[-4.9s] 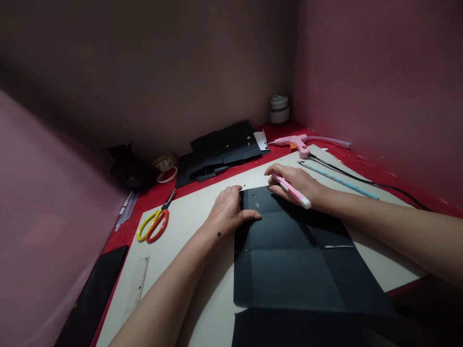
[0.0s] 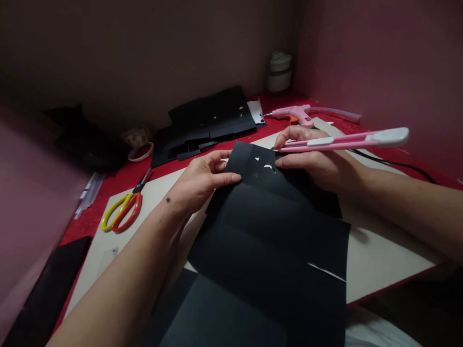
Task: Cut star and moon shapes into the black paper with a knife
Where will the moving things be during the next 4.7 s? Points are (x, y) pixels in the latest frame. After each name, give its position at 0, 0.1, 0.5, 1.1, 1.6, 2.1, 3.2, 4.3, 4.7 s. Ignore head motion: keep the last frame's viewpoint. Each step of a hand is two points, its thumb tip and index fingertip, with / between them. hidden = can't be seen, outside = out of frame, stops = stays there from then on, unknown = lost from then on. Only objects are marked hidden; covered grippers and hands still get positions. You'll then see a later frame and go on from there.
creased black paper sheet: (264, 253) (253, 252) (256, 253) (258, 255) (257, 252) (263, 247) stops
pink utility knife: (340, 143) (335, 148) (317, 171) (342, 132) (341, 147) (338, 152) (334, 153) (330, 153) (329, 153)
left hand: (247, 178)/(243, 154) (246, 175)/(240, 153) (242, 175)/(239, 156) (264, 227)/(274, 192) (274, 208)/(273, 176) stops
right hand: (274, 164)/(278, 150) (273, 165)/(278, 152) (280, 159)/(288, 152) (279, 159)/(283, 158) (283, 167)/(286, 170) stops

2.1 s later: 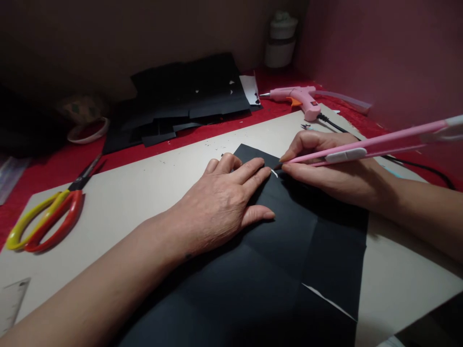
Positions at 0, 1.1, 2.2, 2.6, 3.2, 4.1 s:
pink utility knife: (365, 148) (360, 149) (357, 149) (356, 149) (355, 148) (355, 145)

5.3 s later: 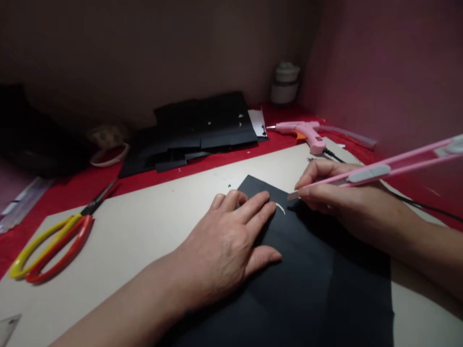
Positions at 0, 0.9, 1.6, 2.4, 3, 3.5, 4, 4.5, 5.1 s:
creased black paper sheet: (293, 289) (291, 279) (291, 282) (290, 283) (288, 284) (273, 296) (265, 314) (252, 331) (260, 321)
pink utility knife: (376, 170) (383, 181) (371, 199) (364, 200) (368, 195) (383, 192) (374, 186) (353, 167) (373, 202)
left hand: (281, 250)/(275, 204) (256, 217)/(262, 205) (256, 219)/(270, 203) (259, 219)/(271, 202) (258, 218)/(264, 203) (259, 225)/(252, 190) (262, 239)/(260, 195) (263, 265)/(265, 203) (264, 276)/(265, 199)
right hand: (295, 189)/(303, 196) (295, 198)/(305, 204) (288, 203)/(293, 208) (291, 202)/(292, 209) (291, 198)/(295, 201) (290, 191)/(293, 194) (288, 197)/(292, 200) (280, 199)/(290, 200) (282, 211)/(289, 214)

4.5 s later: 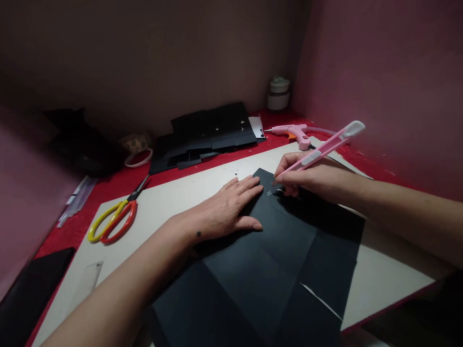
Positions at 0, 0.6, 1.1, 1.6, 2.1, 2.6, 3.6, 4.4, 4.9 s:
creased black paper sheet: (257, 272) (261, 262) (268, 252) (268, 253) hidden hidden (269, 252) stops
pink utility knife: (318, 154) (330, 174) (320, 179) (321, 182) (320, 182) (320, 184) (317, 179) (315, 180) (318, 175)
right hand: (273, 180)/(280, 181) (275, 189)/(280, 191) (275, 188)/(278, 190) (276, 191)/(279, 192) (278, 192)/(281, 194) (277, 191)/(280, 193) (277, 188)/(282, 191) stops

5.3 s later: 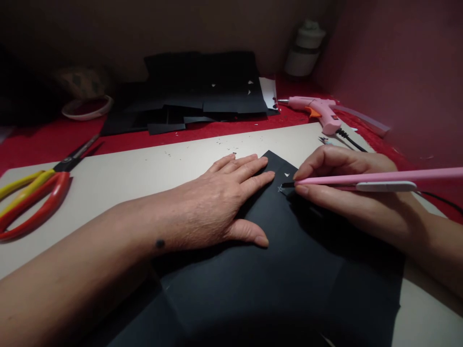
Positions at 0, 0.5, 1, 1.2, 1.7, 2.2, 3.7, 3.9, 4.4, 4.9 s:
pink utility knife: (379, 180) (378, 178) (372, 178) (370, 179) stops

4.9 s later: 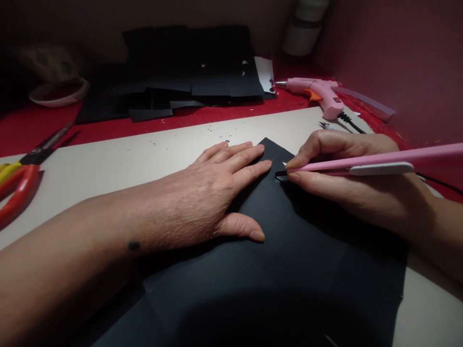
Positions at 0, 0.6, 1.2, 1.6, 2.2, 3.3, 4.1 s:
creased black paper sheet: (266, 270) (267, 269) (267, 270) (267, 270) hidden (268, 268) (322, 273)
pink utility knife: (375, 164) (375, 165) (377, 163) (377, 164) (377, 163) (380, 158) (396, 129)
right hand: (293, 175)/(296, 178) (291, 174)/(294, 177) (294, 174)/(297, 178) (293, 175)/(299, 178) (298, 174)/(300, 178) (303, 170)/(309, 172) (289, 153)/(290, 150)

